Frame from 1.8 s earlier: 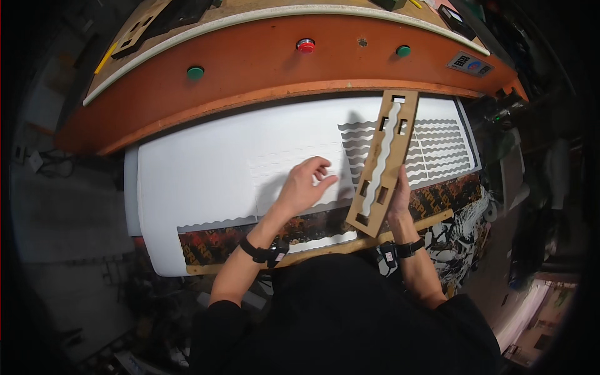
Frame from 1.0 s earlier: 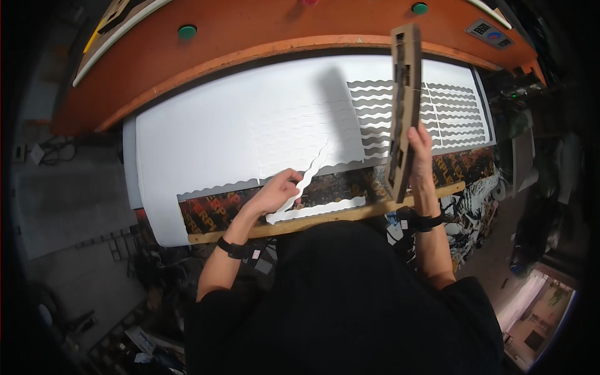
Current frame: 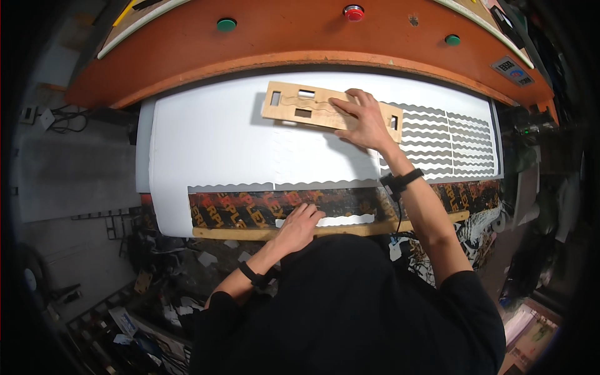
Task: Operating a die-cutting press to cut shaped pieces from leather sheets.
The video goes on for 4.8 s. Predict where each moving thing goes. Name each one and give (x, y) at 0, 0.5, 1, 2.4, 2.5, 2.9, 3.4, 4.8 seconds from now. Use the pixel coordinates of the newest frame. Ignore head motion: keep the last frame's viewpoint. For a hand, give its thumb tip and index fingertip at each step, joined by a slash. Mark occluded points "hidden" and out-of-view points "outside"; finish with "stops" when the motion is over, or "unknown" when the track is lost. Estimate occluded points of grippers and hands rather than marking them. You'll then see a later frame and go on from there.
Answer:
wooden cutting die: (330, 111) (325, 116) (324, 114) (318, 119) (319, 116) (305, 117) (306, 121) (305, 106)
left hand: (312, 224)/(322, 215) (271, 165)/(268, 149) (286, 140)/(256, 108) (277, 141)/(251, 109) (279, 138)/(252, 106) (260, 140)/(236, 108) (259, 147)/(240, 112) (261, 217)/(257, 220)
right hand: (338, 134)/(332, 101) (334, 136)/(322, 107) (333, 135)/(321, 104) (372, 135)/(387, 111) (373, 131)/(389, 107) (361, 130)/(375, 105) (363, 135)/(375, 109) (387, 204)/(394, 206)

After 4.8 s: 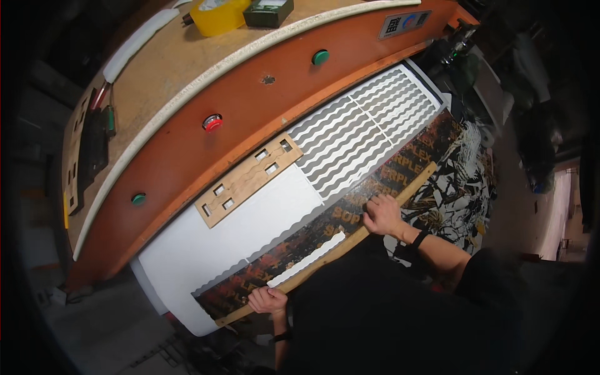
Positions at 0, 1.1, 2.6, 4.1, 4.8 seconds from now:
wooden cutting die: (248, 180) hidden hidden (271, 179) (352, 124)
sliding plywood press tray: (307, 242) (284, 216) (286, 223) (309, 247) (309, 247)
left hand: (268, 287)/(268, 291) (260, 251)/(245, 247) (260, 264)/(239, 249) (217, 212)/(205, 203) (242, 207)/(230, 198)
right hand: (365, 215)/(373, 212) (347, 193)/(348, 172) (346, 204)/(341, 175) (287, 195)/(265, 162) (366, 161)/(343, 142)

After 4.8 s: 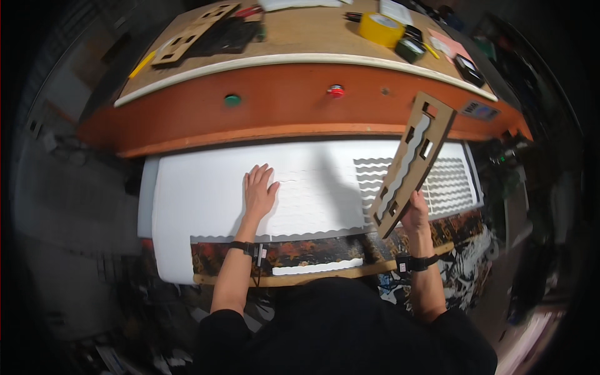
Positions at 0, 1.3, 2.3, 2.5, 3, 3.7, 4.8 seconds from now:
wooden cutting die: (412, 163) (408, 193) (403, 206) (404, 211) (401, 204) (311, 166) (301, 163)
wavy white leather strip: (405, 165) (314, 254) (318, 259) (321, 261) (318, 265) stops
left hand: (277, 184)/(270, 170) (296, 260)/(306, 252) (299, 258)/(307, 256) (299, 263)/(310, 257) (301, 241)/(301, 231) (279, 189)/(251, 159) (265, 184)/(242, 159)
right hand: (410, 194)/(395, 174) (400, 218)/(416, 200) (393, 220)/(412, 205) (394, 223)/(413, 208) (394, 221)/(411, 204) (318, 183)/(309, 156) (342, 179)/(358, 151)

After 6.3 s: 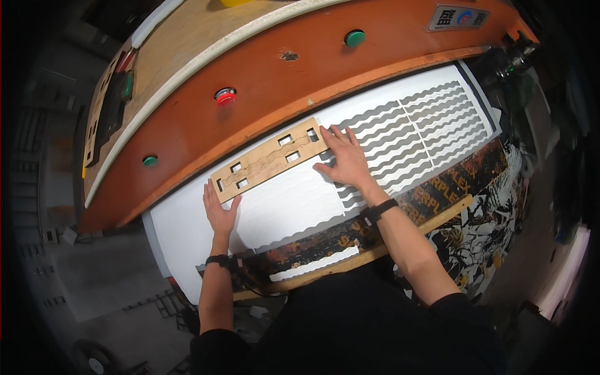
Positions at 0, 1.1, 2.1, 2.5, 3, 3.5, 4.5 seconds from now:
wooden cutting die: (269, 160) (284, 162) (278, 163) stops
sliding plywood press tray: (317, 245) (317, 245) (315, 245) (316, 247) (312, 240) (298, 221) (291, 231)
left hand: (239, 197)/(214, 180) (259, 192)/(227, 177) (264, 274)/(258, 273) (265, 278)/(264, 282) (261, 266)/(260, 270) (264, 256)/(247, 248) (255, 249)/(227, 226)
right hand: (318, 166)/(323, 128) (343, 164)/(346, 128) (389, 232)/(400, 238) (393, 232)/(401, 235) (386, 215)/(391, 217) (362, 218)/(369, 195) (368, 179)/(398, 138)

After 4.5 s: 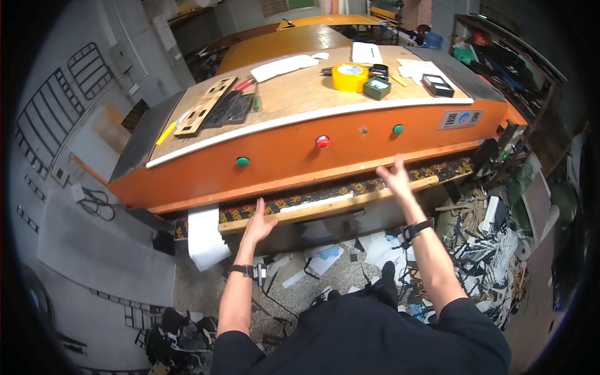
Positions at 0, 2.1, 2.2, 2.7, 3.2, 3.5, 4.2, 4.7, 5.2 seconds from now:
wooden cutting die: (315, 166) (315, 166) (315, 166) (315, 166) (318, 165) (315, 146) (391, 157) (436, 195) (424, 182)
sliding plywood press tray: (319, 196) (325, 225) (328, 230) (329, 220) stops
wavy white leather strip: hidden hidden hidden hidden hidden hidden (316, 165) (320, 164) (329, 177)
left hand: (277, 221)/(261, 198) (271, 224)/(258, 224) (273, 218)/(262, 216) (269, 184)/(263, 175) (270, 174)/(265, 165) (270, 173)/(266, 164) (298, 173)/(293, 167) (300, 174)/(295, 171) (324, 187)/(328, 183)
right hand: (376, 167)/(396, 151) (364, 223)/(378, 220) (365, 224)/(377, 224) (339, 178)/(346, 169) (323, 179)/(318, 153) (324, 164)/(318, 135) (398, 158)/(393, 161) (427, 205)/(446, 196) (338, 199)/(332, 175)

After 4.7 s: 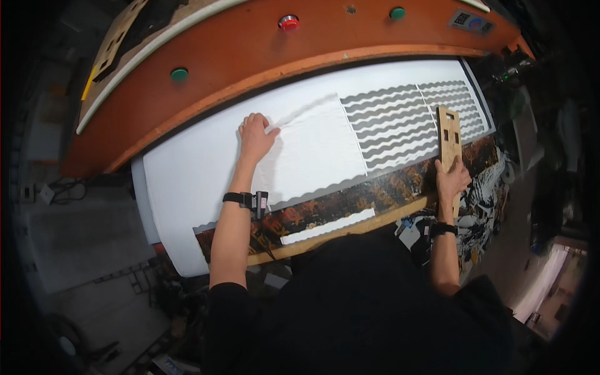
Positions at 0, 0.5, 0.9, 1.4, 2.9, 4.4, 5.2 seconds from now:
wavy white leather strip: (300, 112) (328, 161) (331, 222) stops
wavy white leather strip: hidden hidden hidden hidden (331, 104) (328, 113) (376, 157)
left hand: (274, 130)/(266, 127) (321, 179)/(327, 172) (305, 232)/(304, 225) (304, 236)/(297, 230) (331, 124)/(321, 102) (331, 121)/(310, 99) (372, 171)/(368, 153)
right hand: (436, 162)/(459, 155) (342, 192)/(332, 160) (358, 216)/(352, 208) (368, 213)/(372, 204) (332, 107)/(344, 100) (340, 115)/(342, 111) (385, 161)/(383, 142)

